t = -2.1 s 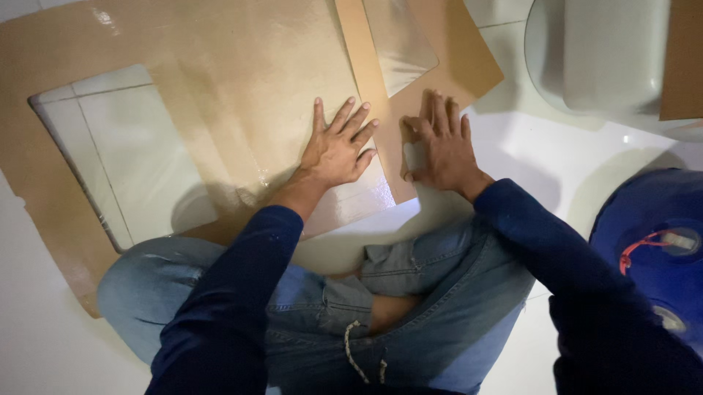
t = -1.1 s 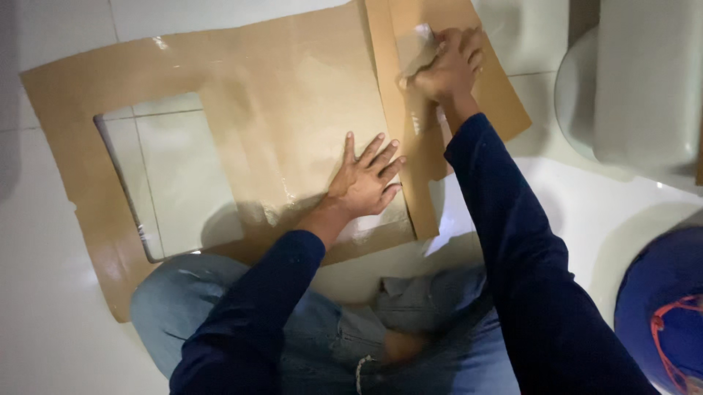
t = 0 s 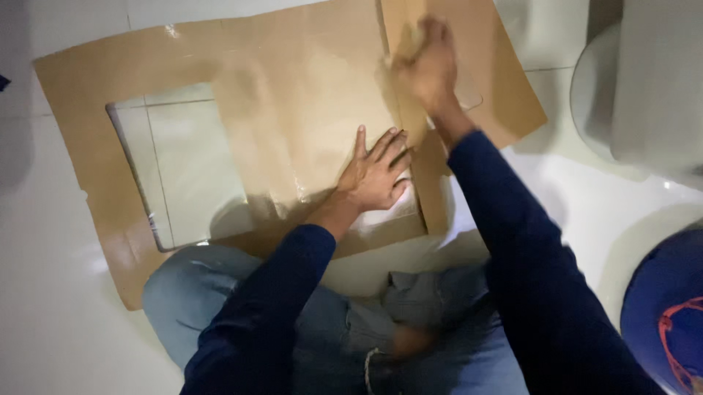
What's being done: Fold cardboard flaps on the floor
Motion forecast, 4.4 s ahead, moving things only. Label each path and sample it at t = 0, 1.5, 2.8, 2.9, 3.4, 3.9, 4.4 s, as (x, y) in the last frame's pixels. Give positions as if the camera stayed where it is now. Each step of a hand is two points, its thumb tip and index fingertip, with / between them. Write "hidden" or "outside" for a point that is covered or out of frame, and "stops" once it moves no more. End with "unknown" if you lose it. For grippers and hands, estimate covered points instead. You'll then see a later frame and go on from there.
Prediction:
large cardboard box blank with clear window: (269, 137) (456, 126) (484, 126) (467, 115) (413, 98) (384, 108) (401, 122)
left hand: (408, 184)/(412, 155) (339, 133)/(322, 97) (411, 218)/(392, 183) (424, 237)/(403, 196) (396, 204)/(396, 169) (396, 188)/(391, 177) (411, 196)/(413, 204)
right hand: (395, 58)/(422, 18) (679, 166)/(681, 161) outside outside (534, 118)/(540, 113) (429, 178)/(436, 142) (452, 134)/(485, 87)

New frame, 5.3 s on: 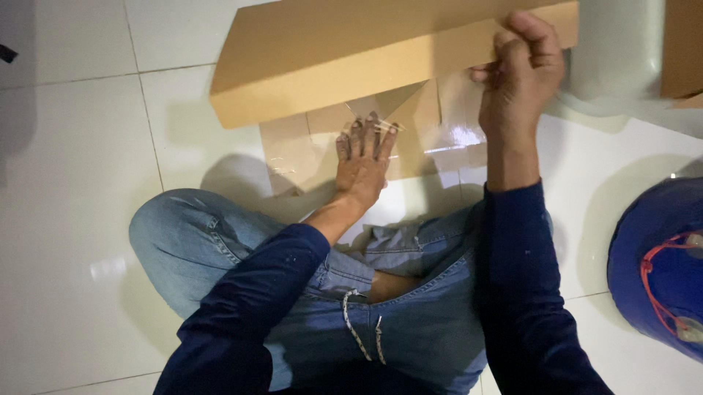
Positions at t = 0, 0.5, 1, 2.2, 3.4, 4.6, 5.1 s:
large cardboard box blank with clear window: (384, 77) (409, 43) (396, 50) (391, 79) (388, 75) (390, 74) (388, 81)
left hand: (386, 186)/(393, 129) (396, 165)/(399, 150) (387, 169)/(387, 160) (350, 138)/(345, 136) (367, 112)/(360, 93) (372, 121)/(355, 104) (373, 125)/(353, 109)

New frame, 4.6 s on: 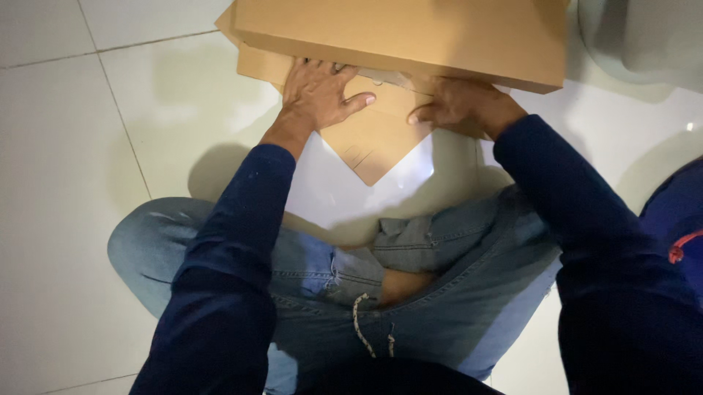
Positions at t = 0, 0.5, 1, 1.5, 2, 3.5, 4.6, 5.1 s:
large cardboard box blank with clear window: (395, 38) (393, 46) (390, 48) (386, 44) (387, 44) (399, 33) (382, 35) (381, 39)
left hand: (374, 97)/(354, 75) (375, 101)/(352, 80) (377, 103)/(355, 82) (377, 104)/(359, 79) (392, 112)/(363, 75) (234, 77)/(211, 27) (292, 161)/(308, 91) (294, 165)/(305, 92)
right hand: (410, 119)/(399, 98) (465, 141)/(444, 86) (453, 133)/(448, 82) (430, 124)/(435, 82) (386, 111)/(391, 76) (391, 110)/(388, 75) (350, 100)/(357, 80) (304, 94)/(320, 53)

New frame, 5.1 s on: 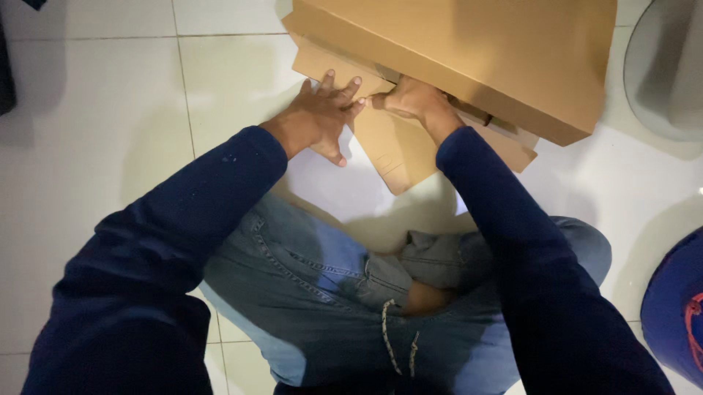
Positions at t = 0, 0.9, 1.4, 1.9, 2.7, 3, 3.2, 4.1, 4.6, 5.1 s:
large cardboard box blank with clear window: (445, 64) (450, 56) (445, 48) (439, 47) (488, 36) (480, 36) (452, 48) (442, 87) (435, 77) (412, 71)
small cardboard sheet with cutout: (398, 148) (398, 148) (398, 148) (398, 148) (455, 106) (401, 95) (536, 99) stops
left hand: (343, 167)/(363, 101) (341, 157)/(360, 105) (346, 145)/(362, 104) (313, 70)/(293, 65) (379, 87)/(398, 85) (305, 82)/(275, 49) (302, 53)/outside (359, 31)/outside (341, 62)/outside (220, 14)/outside
right hand: (364, 103)/(381, 68) (460, 149)/(474, 124) (490, 171)/(517, 114) (470, 146)/(454, 118) (535, 105)/(523, 72) (518, 118)/(509, 94) (489, 142)/(467, 115) (451, 176)/(448, 144) (406, 161)/(428, 117) (581, 116)/(646, 95)

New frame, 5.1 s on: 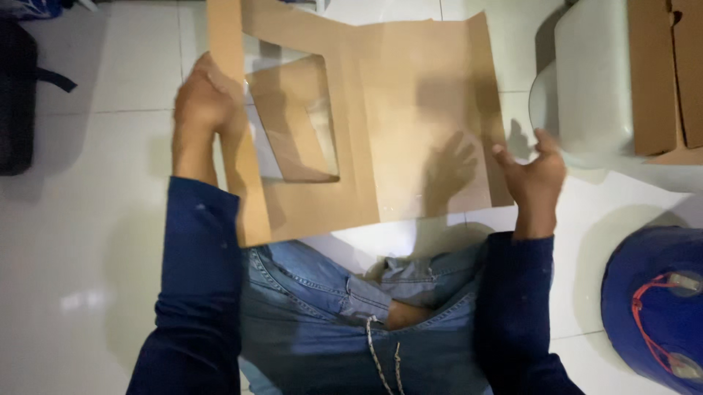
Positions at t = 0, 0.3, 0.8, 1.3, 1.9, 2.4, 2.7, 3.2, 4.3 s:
large cardboard box blank with clear window: (368, 126) (347, 125) (334, 146) (321, 152) (315, 151) (313, 157) stops
left hand: (216, 90)/(203, 56) (186, 90)/(186, 72) (190, 108)/(184, 109) (237, 123)/(229, 108) (334, 178)/(339, 179) (339, 180)/(346, 179) (346, 217)/(339, 194) (345, 196)/(344, 195) (317, 207)/(313, 180)
right hand: (496, 148)/(538, 131) (476, 170)/(493, 143) (467, 173)/(474, 174) (458, 162)/(464, 152) (402, 229)/(375, 170) (379, 221)/(358, 183) (372, 218)/(365, 199) (399, 197)/(379, 188) (400, 184)/(404, 187)

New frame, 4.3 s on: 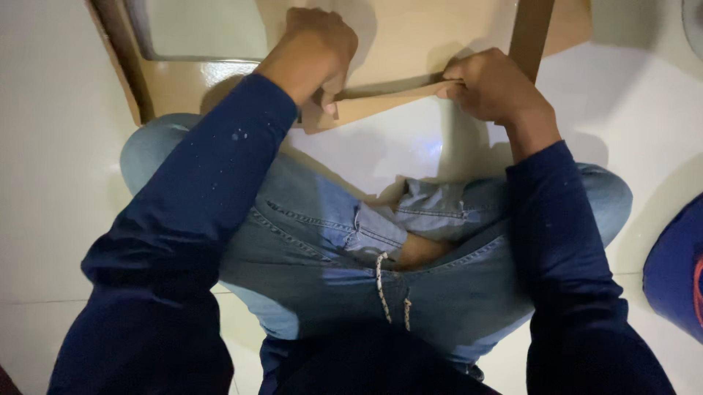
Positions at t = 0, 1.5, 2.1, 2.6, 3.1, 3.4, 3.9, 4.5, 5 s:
large cardboard box blank with clear window: (324, 42) (321, 33) (321, 32) (323, 32) (320, 32) (316, 30) (317, 28) (320, 32) (325, 29)
left hand: (327, 121)/(325, 77) (391, 103)/(373, 27) (373, 102)/(373, 31) (339, 82)/(372, 44) (329, 78)/(374, 47) (329, 79)/(371, 50) (329, 90)/(371, 42) (328, 94)/(363, 49) (327, 91)/(361, 50)
right hand: (446, 91)/(451, 95) (402, 100)/(423, 47) (494, 96)/(500, 41) (510, 93)/(509, 59) (477, 99)/(492, 56) (442, 101)/(448, 48) (367, 102)/(386, 28) (382, 104)/(423, 17) (467, 97)/(513, 42)

